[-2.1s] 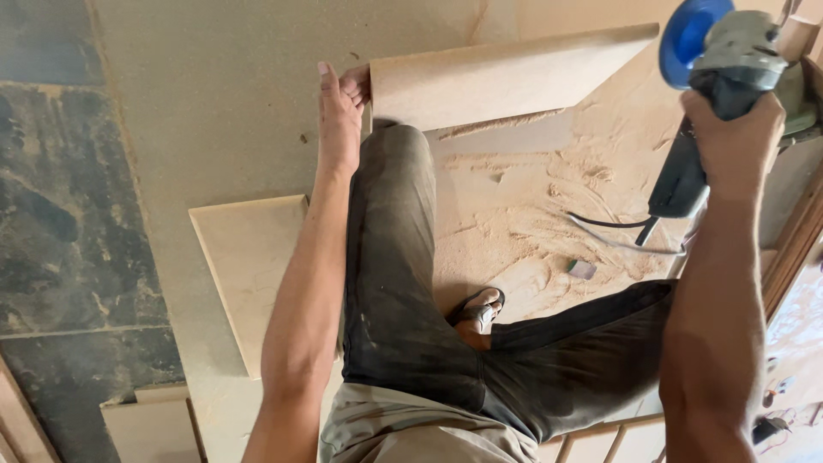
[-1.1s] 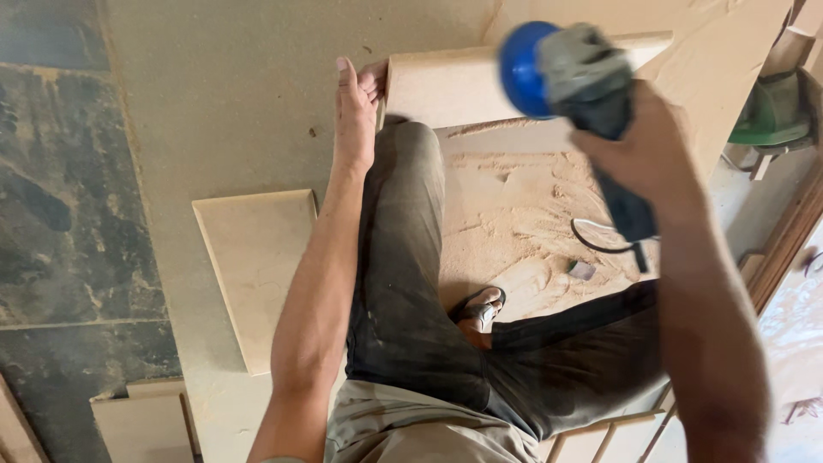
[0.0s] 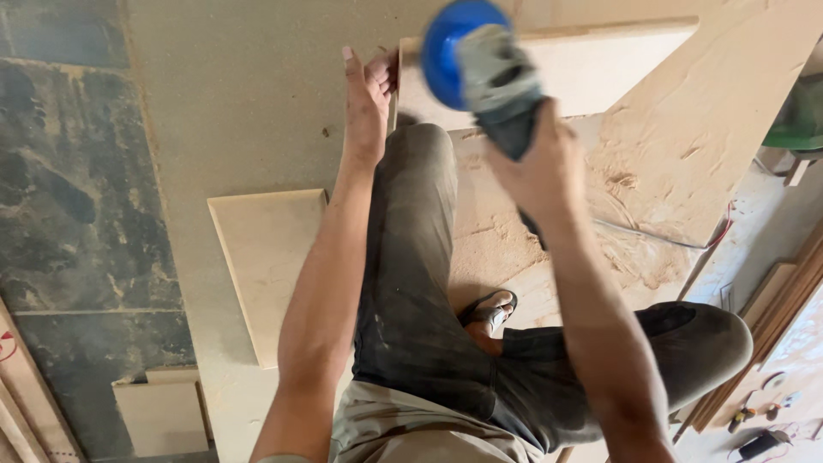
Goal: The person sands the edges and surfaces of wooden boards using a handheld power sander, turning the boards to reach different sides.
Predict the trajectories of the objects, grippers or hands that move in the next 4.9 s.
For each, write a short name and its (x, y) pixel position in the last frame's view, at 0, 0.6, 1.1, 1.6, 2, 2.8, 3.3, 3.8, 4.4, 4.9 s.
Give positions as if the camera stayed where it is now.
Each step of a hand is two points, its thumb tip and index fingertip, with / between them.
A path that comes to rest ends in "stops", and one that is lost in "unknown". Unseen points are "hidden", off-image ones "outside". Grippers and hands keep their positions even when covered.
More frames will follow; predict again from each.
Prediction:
light wooden board: (553, 73) (537, 67) (522, 73) (530, 73) (562, 71) (525, 80) (492, 75) (514, 67) (576, 106) (509, 104)
power sander with blue disc: (504, 103) (471, 103) (641, 130) (644, 165) (521, 100) (708, 117) (556, 98) (672, 95) (780, 212) (792, 223)
left hand: (342, 56)/(406, 46) (337, 43)/(400, 31) (418, 49)/(413, 42) (367, 43)/(394, 41) (346, 28)/(404, 21) (413, 51)/(405, 56) (385, 29)/(387, 40) (386, 25)/(383, 43) (519, 99)/(507, 78) (656, 75)/(683, 56)
right hand: (492, 140)/(530, 113) (468, 138)/(506, 103) (610, 140)/(660, 114) (683, 158)/(651, 146) (504, 133)/(543, 106) (676, 120)/(714, 102) (539, 134)/(575, 110) (639, 112)/(682, 96) (796, 200)/(788, 197) outside/(801, 203)

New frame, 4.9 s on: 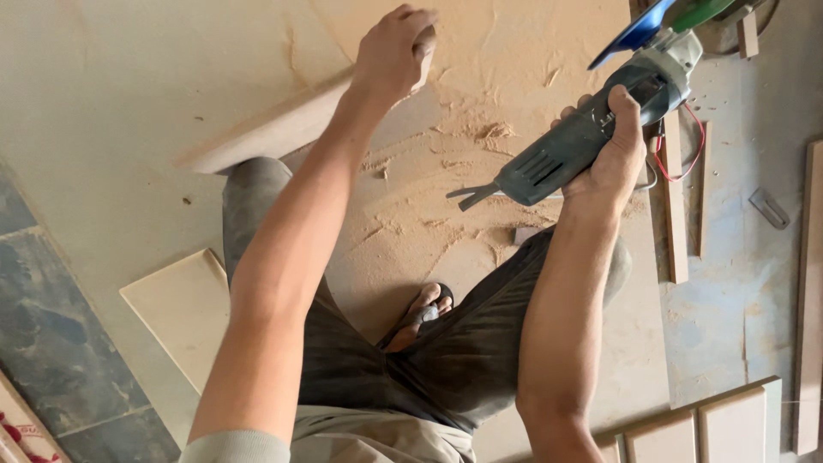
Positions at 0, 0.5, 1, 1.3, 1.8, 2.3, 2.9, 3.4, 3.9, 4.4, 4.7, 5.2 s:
light wooden board: (293, 125) (285, 121) (268, 78) (225, 118) (256, 123) (266, 167) (256, 139) (246, 135) (255, 172) (253, 127) (244, 147) (250, 179)
power sander with blue disc: (604, 118) (612, 125) (618, 132) (576, 142) (455, 185) (244, 187) (360, 139) (353, 133) (237, 170) (446, 121) (326, 140) (269, 180)
left hand: (416, 45)/(431, 19) (422, 38)/(405, 45) outside/(139, 28) (129, 111)/(124, 96) (199, 126)/(170, 98) (198, 128)/(182, 105) (205, 133)/(183, 115) (196, 132)/(168, 114) (189, 134)/(178, 114) (200, 136)/(171, 117) (196, 136)/(163, 113) (194, 154)/(170, 132)
right hand: (623, 92)/(608, 94) (634, 100)/(617, 101) (644, 119)/(620, 107) (614, 128)/(570, 114) (483, 181)/(451, 162) (266, 238)/(298, 189) (350, 189)/(396, 138) (339, 181)/(388, 132) (268, 220)/(292, 164) (404, 165)/(455, 103) (322, 190)/(364, 137) (284, 231)/(322, 175)

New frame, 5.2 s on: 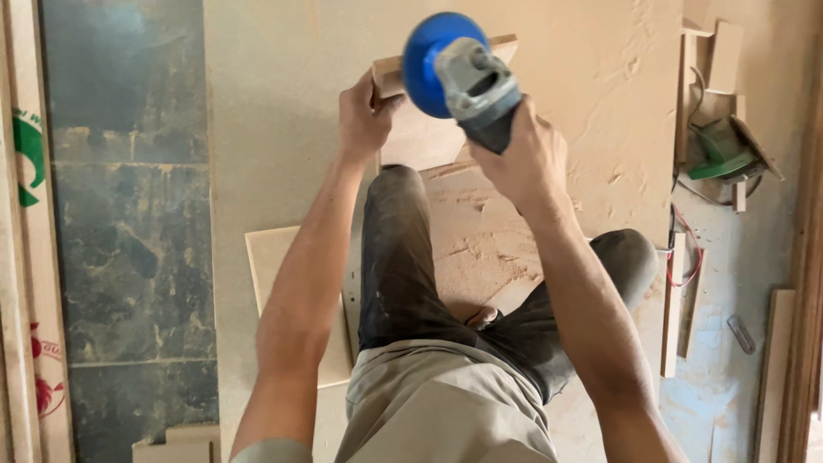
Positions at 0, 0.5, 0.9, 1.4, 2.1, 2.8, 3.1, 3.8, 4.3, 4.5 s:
light wooden board: (424, 126) (445, 117) (428, 150) (439, 131) (427, 142) (448, 117) (444, 121) (428, 127) (442, 116) (442, 117)
power sander with blue disc: (484, 103) (601, 125) (482, 132) (532, 131) (500, 132) (611, 128) (580, 120) (524, 114) (630, 104) (570, 92)
left hand: (400, 97)/(396, 79) (411, 113)/(400, 94) (400, 109)/(397, 94) (410, 116)/(403, 99) (408, 116)/(402, 94) (415, 117)/(407, 97) (415, 116)/(407, 97) (411, 113)/(404, 96) (408, 115)/(399, 101) (417, 114)/(409, 97)
right hand: (474, 140)/(516, 109) (570, 147)/(611, 122) (470, 175)/(512, 147) (514, 167)/(556, 144) (487, 173)/(529, 144) (575, 156)/(618, 122) (554, 156)/(599, 122) (514, 155)/(551, 113) (603, 123)/(636, 99) (548, 133)/(583, 86)

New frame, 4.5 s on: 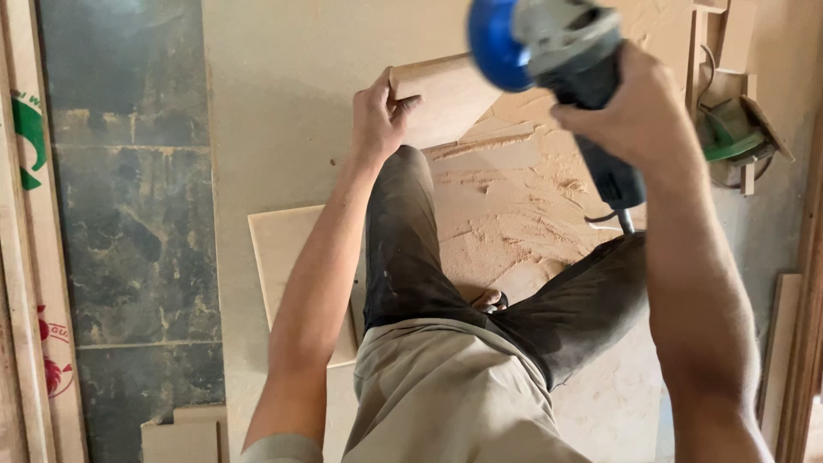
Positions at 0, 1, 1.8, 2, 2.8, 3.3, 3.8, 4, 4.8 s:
light wooden board: (444, 98) (441, 94) (442, 90) (440, 83) (428, 76) (424, 104) (432, 65) stops
power sander with blue disc: (581, 71) (649, 74) (644, 49) (679, 86) (552, 90) (435, 57) (583, 40) (534, 47) (544, 59)
left hand: (418, 95)/(410, 76) (407, 93)/(398, 76) (409, 88)/(401, 69) (405, 77)/(395, 61) (391, 68)/(378, 50) (383, 64)/(381, 57) (394, 62)/(382, 42) (389, 60)/(376, 40) (391, 63)/(380, 51)
right hand: (556, 115)/(594, 65) (623, 103)/(661, 67) (625, 88)/(657, 50) (653, 97)/(676, 75) (531, 105)/(550, 85) (433, 99)/(469, 67) (545, 62)/(582, 35) (505, 72)/(545, 41) (517, 83)/(552, 57)

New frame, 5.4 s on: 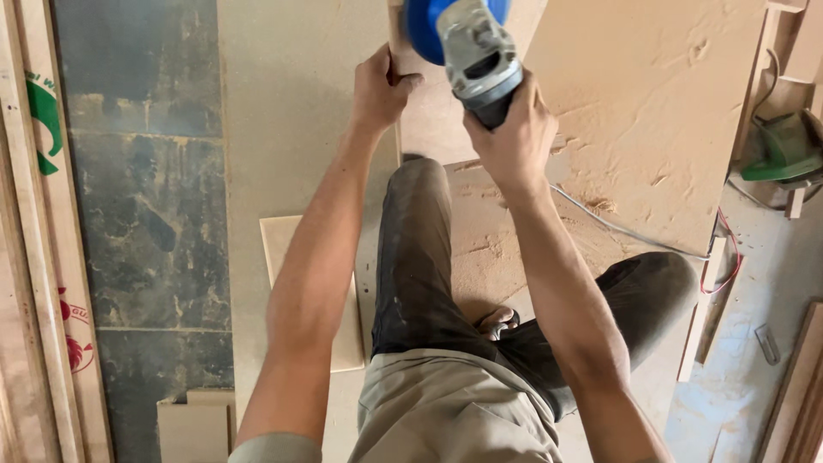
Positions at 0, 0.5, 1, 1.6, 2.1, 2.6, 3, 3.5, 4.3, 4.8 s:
light wooden board: (440, 93) (454, 79) (454, 76) (453, 79) (454, 88) (494, 65) (462, 85) (446, 123) (464, 88) (447, 120)
power sander with blue disc: (484, 75) (538, 72) (564, 69) (543, 78) (583, 99) (463, 102) (655, 97) (487, 90) (692, 99) (495, 82)
left hand: (418, 78)/(402, 66) (414, 78)/(404, 59) (414, 81)/(404, 60) (413, 83)/(405, 64) (419, 92)/(408, 75) (410, 90)/(406, 82) (418, 96)/(407, 71) (416, 96)/(411, 83) (417, 100)/(409, 75) (420, 102)/(413, 80)
right hand: (470, 106)/(515, 66) (516, 100)/(567, 67) (530, 95)/(584, 62) (518, 107)/(566, 81) (547, 132)/(596, 106) (470, 148)/(513, 106) (610, 128)/(663, 98) (482, 141)/(529, 101) (657, 116)/(683, 91) (503, 139)/(540, 89)

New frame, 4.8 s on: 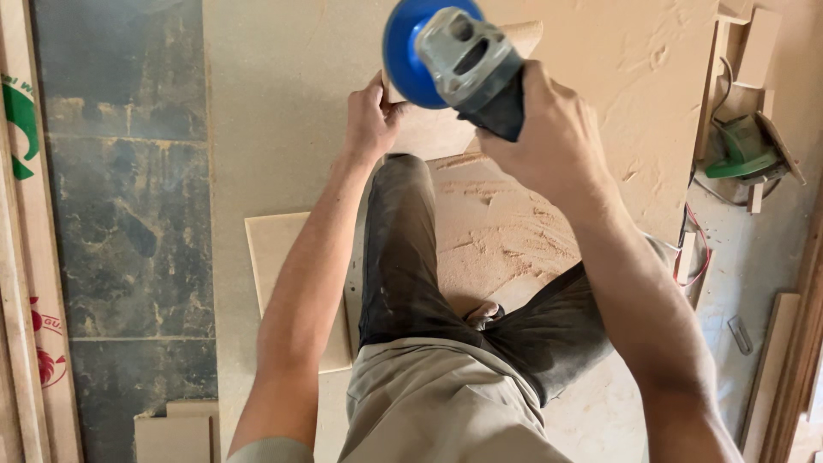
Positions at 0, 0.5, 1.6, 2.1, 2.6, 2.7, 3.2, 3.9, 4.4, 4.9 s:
light wooden board: (435, 118) (453, 92) (451, 87) (437, 67) (433, 70) (430, 78) (418, 80) (422, 56) (415, 67) (435, 58)
power sander with blue disc: (478, 75) (662, 95) (691, 99) (561, 175) (530, 89) (500, 79) (463, 65) (512, 64) (453, 52) (585, 85)
left hand: (408, 102)/(401, 81) (410, 103)/(402, 80) (410, 96)/(400, 79) (371, 0)/(353, 36) (331, 4)/outside (329, 5)/outside outside/(372, 5) outside outside (402, 20)/(377, 4)
right hand: (488, 128)/(520, 80) (628, 126)/(673, 89) (662, 122)/(690, 99) (594, 159)/(556, 159) (503, 117)/(537, 97) (476, 104)/(512, 81) (456, 88)/(494, 49) (483, 87)/(527, 57) (445, 78)/(483, 36) (557, 97)/(596, 77)

